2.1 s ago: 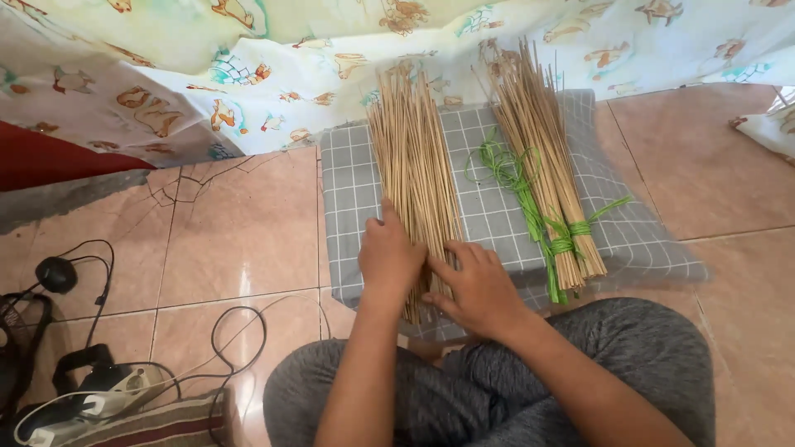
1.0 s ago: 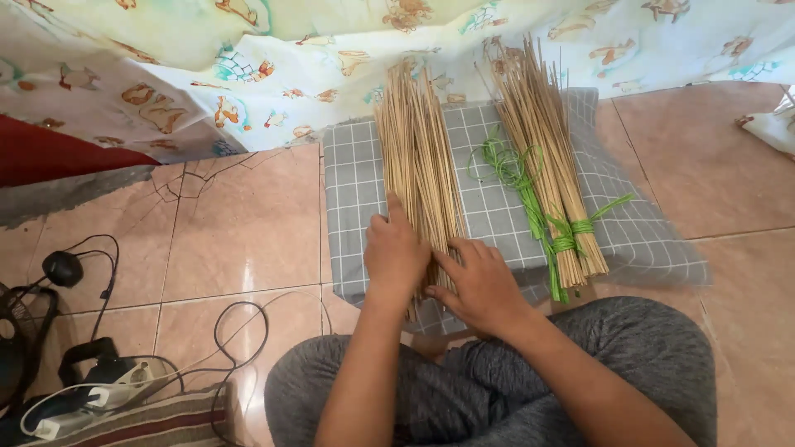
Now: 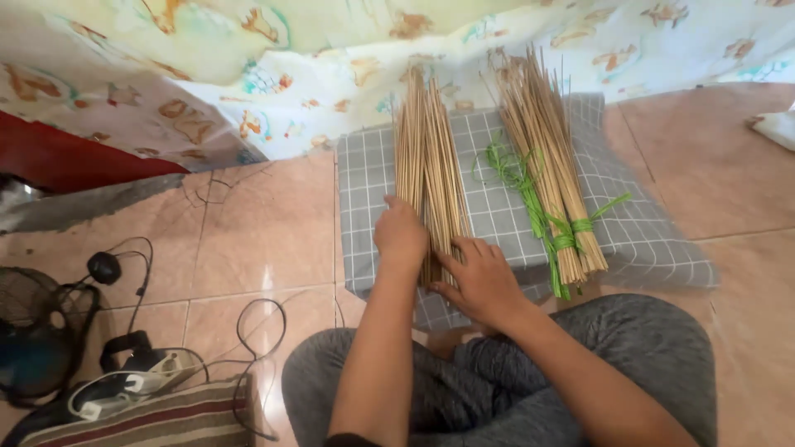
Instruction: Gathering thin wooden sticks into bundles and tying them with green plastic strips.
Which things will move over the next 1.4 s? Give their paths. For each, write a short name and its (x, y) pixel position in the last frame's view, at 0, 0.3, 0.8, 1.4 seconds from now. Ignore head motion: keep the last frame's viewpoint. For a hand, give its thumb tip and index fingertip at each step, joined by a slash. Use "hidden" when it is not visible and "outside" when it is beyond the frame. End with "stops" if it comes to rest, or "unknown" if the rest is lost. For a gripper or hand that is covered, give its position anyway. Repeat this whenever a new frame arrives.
bundle of thin wooden sticks: (409, 184) (393, 189) (398, 206) (404, 182)
left hand: (409, 229)/(386, 202) (402, 228)/(382, 217) (428, 230)/(417, 231) (456, 282)/(443, 270)
right hand: (433, 283)/(439, 255) (433, 281)/(439, 255) (435, 282)/(439, 253) (465, 279)/(462, 190)

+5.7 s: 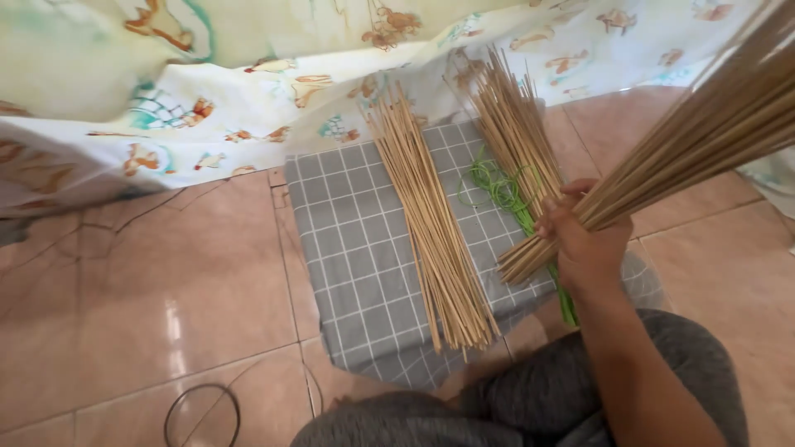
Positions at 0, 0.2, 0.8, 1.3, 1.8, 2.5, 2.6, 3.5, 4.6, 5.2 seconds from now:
bundle of thin wooden sticks: (665, 161) (691, 153) (702, 142) (702, 171) (615, 205) (418, 176) (380, 189) (489, 181) (416, 186) (334, 217)
green plastic strip: hidden hidden hidden hidden hidden hidden hidden (532, 233) (761, 277) (701, 226)
right hand: (548, 199)/(566, 189) (555, 199)/(570, 192) (573, 210)/(584, 197) (578, 215)/(592, 205) (502, 333)/(517, 277) (531, 284)/(506, 202) (511, 215)/(520, 198) (549, 230)/(533, 225) outside outside

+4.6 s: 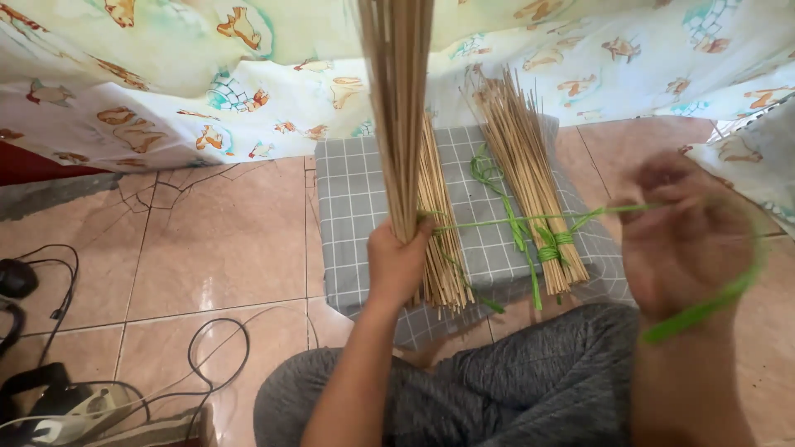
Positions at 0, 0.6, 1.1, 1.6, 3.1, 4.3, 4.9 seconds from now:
bundle of thin wooden sticks: (400, 149) (332, 155) (385, 155) (336, 176) (331, 278) (346, 317) (359, 302)
green plastic strip: (621, 210) (664, 222) (561, 213) (462, 246) (472, 251) (456, 298) (470, 293)
left hand: (431, 220)/(432, 222) (398, 202)/(396, 192) (415, 214)/(413, 219) (436, 224)/(440, 250) (446, 291)/(449, 287) (438, 312)/(448, 262) (444, 296)/(466, 262)
right hand: (681, 200)/(664, 189) (751, 187)/(748, 203) (535, 239)/(524, 227) (441, 312)/(451, 294) (471, 311)/(479, 302) (461, 292)/(457, 282) (484, 307)/(481, 306)

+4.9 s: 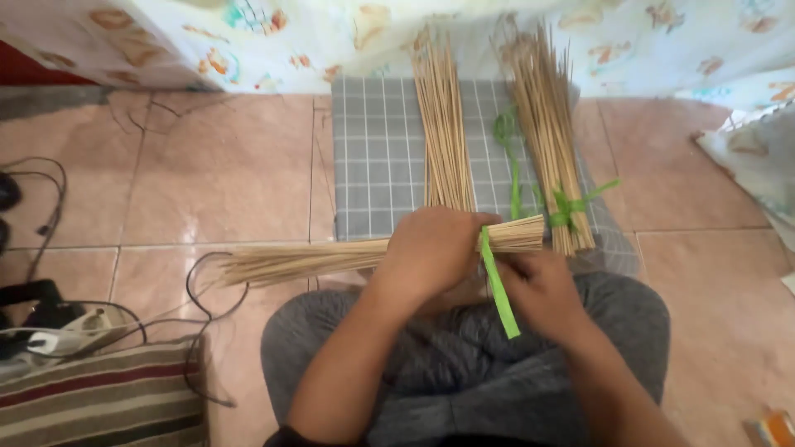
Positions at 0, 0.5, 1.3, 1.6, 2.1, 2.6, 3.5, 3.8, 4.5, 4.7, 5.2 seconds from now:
bundle of thin wooden sticks: (379, 253) (363, 257) (374, 256) (400, 260) (398, 275) (397, 277) (394, 284) (364, 271) (404, 273) (382, 259) (366, 257)
green plastic strip: (488, 255) (516, 269) (518, 260) (540, 286) (514, 272) (533, 300) (523, 293) (494, 258) (502, 265) (473, 242) (483, 243)
left hand: (466, 254)/(489, 224) (473, 244)/(476, 249) (470, 251)/(472, 257) (508, 270)/(505, 281) (484, 262)/(486, 263) (505, 286)/(504, 300) (486, 285)/(484, 288) (459, 255)/(459, 251) (487, 274)/(486, 240) (455, 258)/(469, 213) (460, 239)/(462, 245)
right hand: (498, 270)/(495, 269) (592, 290)/(558, 264) (567, 304)/(564, 292) (571, 256)/(561, 246) (514, 317)/(509, 304) (542, 265)/(542, 267) (526, 250)/(514, 243) (514, 347)/(510, 343) (515, 283)/(503, 312) (510, 308)/(505, 304) (541, 311)/(517, 291)

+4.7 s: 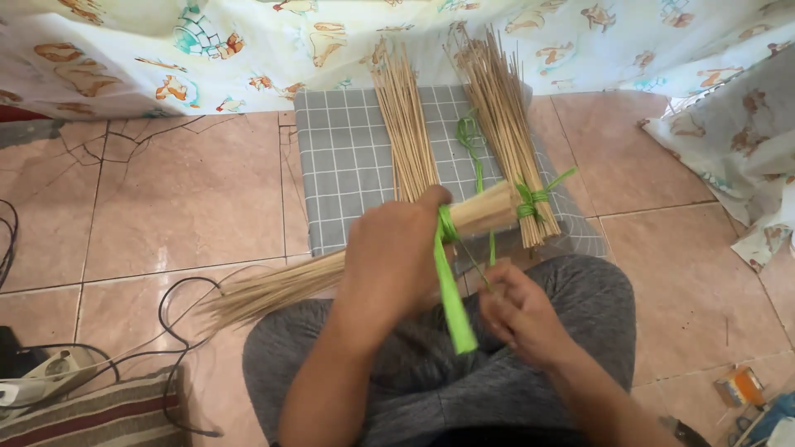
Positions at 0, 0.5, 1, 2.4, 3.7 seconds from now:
bundle of thin wooden sticks: (358, 256) (343, 257) (354, 272) (460, 312) (445, 299)
green plastic strip: (446, 232) (456, 232) (470, 240) (502, 219) (479, 195)
left hand: (429, 248)/(439, 204) (434, 231)/(437, 237) (439, 241)/(439, 235) (511, 228)/(494, 204) (474, 209)/(469, 201)
right hand: (487, 294)/(483, 290) (515, 291)/(491, 275) (481, 298)/(479, 297) (546, 203)/(534, 224) (479, 206)/(479, 201)

